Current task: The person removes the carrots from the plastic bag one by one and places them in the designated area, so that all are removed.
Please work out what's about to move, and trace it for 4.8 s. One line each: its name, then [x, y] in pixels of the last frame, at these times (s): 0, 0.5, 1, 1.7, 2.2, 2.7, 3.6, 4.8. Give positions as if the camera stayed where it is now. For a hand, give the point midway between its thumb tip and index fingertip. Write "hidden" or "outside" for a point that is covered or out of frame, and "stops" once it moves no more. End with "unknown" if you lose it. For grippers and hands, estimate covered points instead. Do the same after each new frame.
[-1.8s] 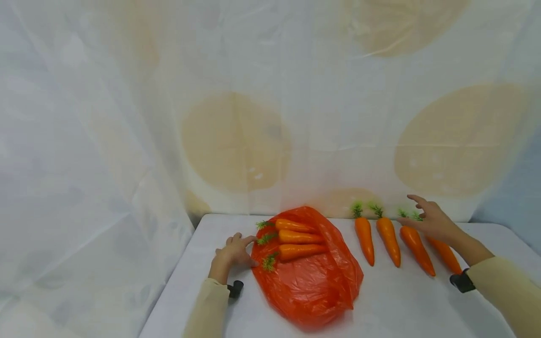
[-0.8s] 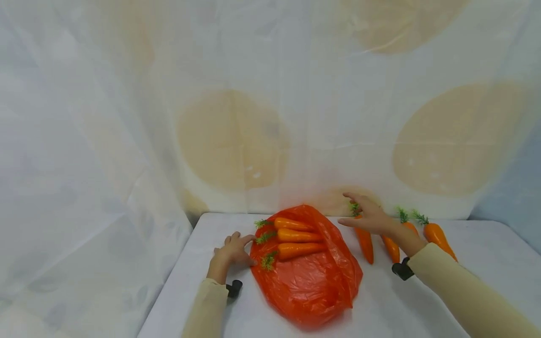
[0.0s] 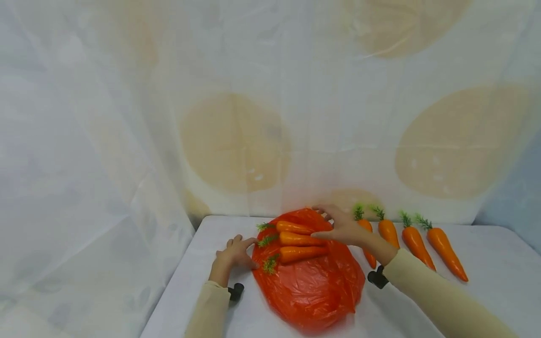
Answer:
orange carrot with green top: [298, 253] [298, 253] [298, 253] [297, 261] [295, 261] [297, 239] [334, 224] [382, 253]
right hand: [313, 221] [300, 232] [291, 246] [290, 264] [287, 264] [283, 234] [320, 218] [376, 236]

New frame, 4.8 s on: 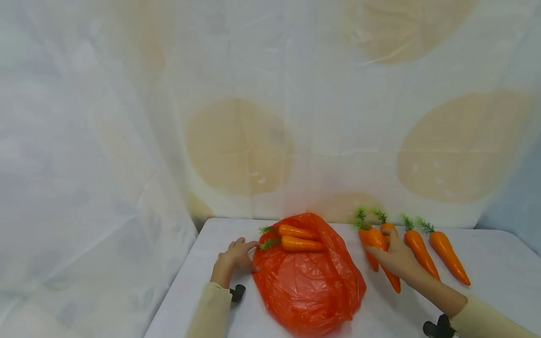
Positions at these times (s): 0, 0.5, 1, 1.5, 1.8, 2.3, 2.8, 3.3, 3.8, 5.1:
orange carrot with green top: [383, 255] [395, 265] [399, 273] [396, 280] stops
right hand: [378, 239] [391, 252] [391, 258] [391, 268] [391, 267] [391, 256] [375, 236] [358, 231] [335, 228] [296, 244]

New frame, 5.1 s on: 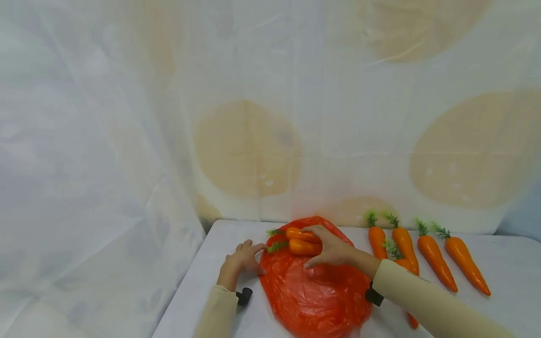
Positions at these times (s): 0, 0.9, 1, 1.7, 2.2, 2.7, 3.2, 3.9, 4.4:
orange carrot with green top: [306, 248] [307, 262] [306, 262] [305, 253] [310, 252] [336, 253] [363, 261] [392, 262] [410, 265]
right hand: [304, 247] [294, 261] [294, 262] [291, 247] [296, 247] [321, 247] [345, 248] [371, 244] [386, 246]

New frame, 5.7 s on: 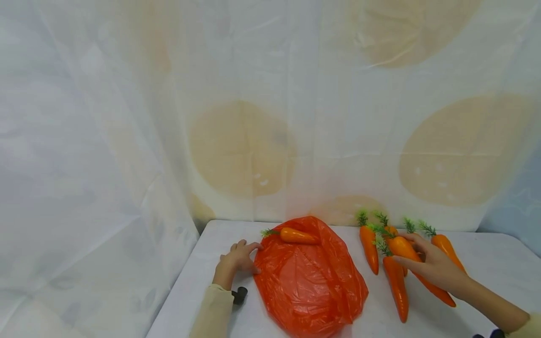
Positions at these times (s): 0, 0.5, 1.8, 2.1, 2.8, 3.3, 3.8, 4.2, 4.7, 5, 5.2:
orange carrot with green top: [415, 265] [424, 270] [427, 291] [427, 292] [426, 296] [426, 296] [426, 296] [426, 296] [426, 296] [426, 296] hidden
right hand: [396, 247] [408, 248] [416, 272] [417, 274] unknown

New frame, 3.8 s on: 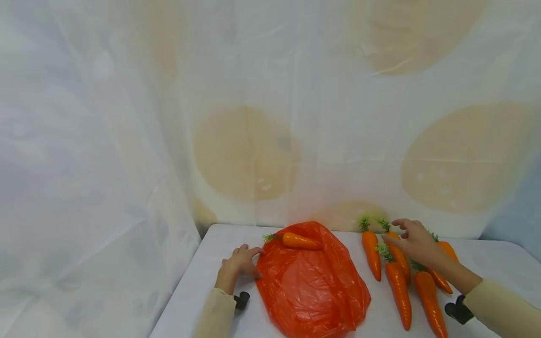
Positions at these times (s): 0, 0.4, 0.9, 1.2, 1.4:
right hand: [388, 231] [368, 222] [346, 219] [337, 218] [331, 218]

